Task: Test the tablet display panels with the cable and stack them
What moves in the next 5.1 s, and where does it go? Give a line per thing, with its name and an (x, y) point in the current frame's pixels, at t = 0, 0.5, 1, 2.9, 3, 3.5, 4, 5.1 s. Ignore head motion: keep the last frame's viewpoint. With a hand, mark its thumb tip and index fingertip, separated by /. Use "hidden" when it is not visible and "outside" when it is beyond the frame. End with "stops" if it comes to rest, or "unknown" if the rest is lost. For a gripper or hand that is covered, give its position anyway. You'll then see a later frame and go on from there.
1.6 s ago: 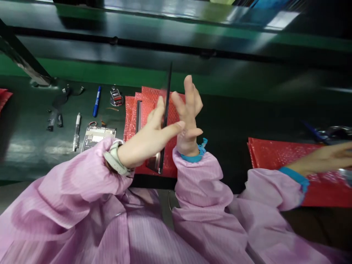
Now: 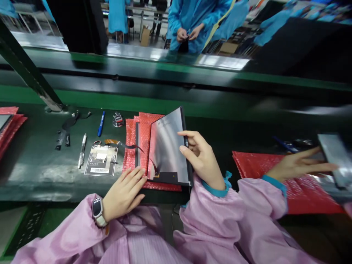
tablet display panel: (171, 147) (160, 146) (159, 147) (161, 140) (161, 140) (161, 140) (161, 140) (161, 144)
orange flex test cable: (112, 142) (112, 142) (112, 142) hidden hidden hidden (127, 145) (109, 132)
left hand: (142, 194)/(146, 179) (135, 182)/(141, 173) (133, 183)/(141, 176) (121, 147)/(122, 146) (122, 146)/(122, 146) (126, 147)/(125, 147) (124, 148)/(127, 150) (138, 165)/(143, 157)
right hand: (178, 146)/(177, 137) (177, 149)/(179, 142) (169, 150)/(169, 141) (127, 143)/(129, 143) (126, 144)/(129, 144) (129, 145)/(130, 145) (129, 148)/(130, 149) (171, 129)/(175, 122)

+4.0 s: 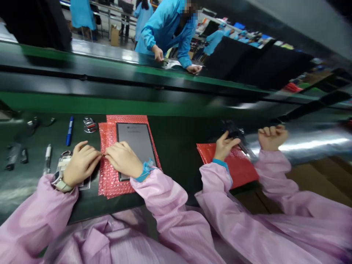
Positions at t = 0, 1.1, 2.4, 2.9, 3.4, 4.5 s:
red bubble wrap sleeve: (133, 153) (133, 148) outside outside outside hidden
orange flex test cable: (103, 154) (81, 141) stops
left hand: (99, 158)/(103, 159) (116, 173)/(121, 164) unknown
right hand: (105, 157)/(106, 158) (145, 133)/(148, 126) (115, 154)/(113, 141) (109, 155)/(106, 148) (109, 155)/(107, 152) (145, 136)/(148, 137)

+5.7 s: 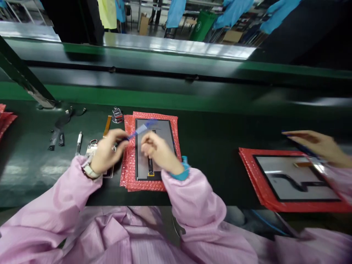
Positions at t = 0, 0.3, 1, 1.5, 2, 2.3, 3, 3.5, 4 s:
blue marker pen: (139, 131) (150, 150) (147, 155) (169, 152) (183, 166) (177, 167) (180, 171) (161, 188) (141, 149)
blue pen cap: (128, 138) (133, 150) (129, 160) (123, 156) (124, 147) (126, 148) (138, 163) (133, 177) (121, 160)
left hand: (125, 141)/(124, 136) (137, 153)/(137, 152) (140, 161)/(135, 168) (142, 164)/(121, 161) (123, 149)/(127, 150) (125, 150)/(128, 150) (137, 164)/(143, 166) (135, 180)/(146, 169) (121, 165)/(129, 153)
right hand: (139, 143)/(144, 147) (132, 144)/(137, 157) (128, 156)/(137, 167) (149, 143)/(149, 154) (163, 156)/(168, 163) (156, 160)/(168, 169) (156, 159)/(161, 168) (148, 169)/(139, 172) (148, 183)/(134, 181)

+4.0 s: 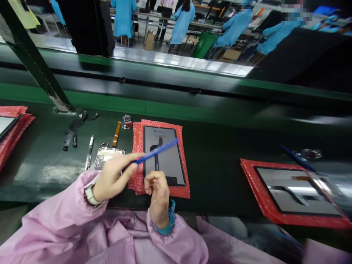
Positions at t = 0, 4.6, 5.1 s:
blue marker pen: (155, 152) (132, 141) (132, 141)
blue pen cap: (139, 161) (130, 150) (130, 150)
left hand: (136, 165)/(143, 155) (145, 245)/(149, 245) unknown

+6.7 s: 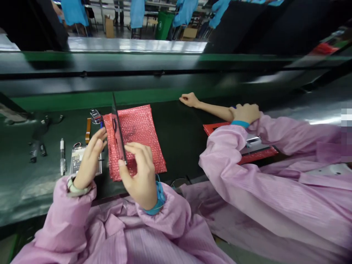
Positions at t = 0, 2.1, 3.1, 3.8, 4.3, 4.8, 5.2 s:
tablet display panel: (119, 133) (107, 153) (108, 149) (126, 144) (137, 144) (135, 143) (150, 148)
left hand: (101, 139)/(107, 130) (87, 168)/(93, 153) (88, 168)/(91, 152) (135, 142)/(129, 117) (99, 173)/(99, 164) (100, 174)/(101, 164) (102, 175)/(102, 163)
right hand: (123, 159)/(121, 148) (130, 117)/(131, 121) (134, 121)/(134, 122) (135, 124)/(116, 118) (140, 122)/(127, 118) (140, 126)/(126, 120) (156, 139)/(157, 123)

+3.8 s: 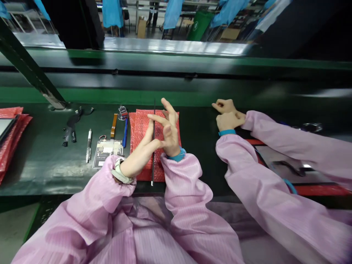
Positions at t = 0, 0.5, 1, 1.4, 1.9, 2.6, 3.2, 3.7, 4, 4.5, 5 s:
tablet display panel: (153, 142) (165, 144) (165, 142) (177, 151) (156, 140) (153, 145) stops
orange flex test cable: (114, 125) (114, 125) (114, 125) (114, 125) (114, 125) (111, 131) (115, 132) (112, 126) (117, 129) (127, 140) (127, 141)
left hand: (165, 142)/(160, 115) (119, 166)/(119, 157) (119, 167)/(121, 157) (121, 167)/(122, 156) (131, 178)/(135, 163) (118, 138)/(114, 133) (119, 138)/(117, 124) (116, 125)/(121, 130) (124, 130)/(126, 129) (133, 142)/(133, 147) (134, 143)/(134, 147)
right hand: (168, 123)/(146, 114) (173, 121)/(156, 115) (174, 126)/(157, 118) (187, 142)/(189, 126) (167, 132)/(168, 121) (144, 145)/(147, 134) (149, 138)/(154, 121) (150, 132)/(144, 135) (139, 137)/(138, 130) (138, 143)/(142, 148) (138, 144)/(141, 149)

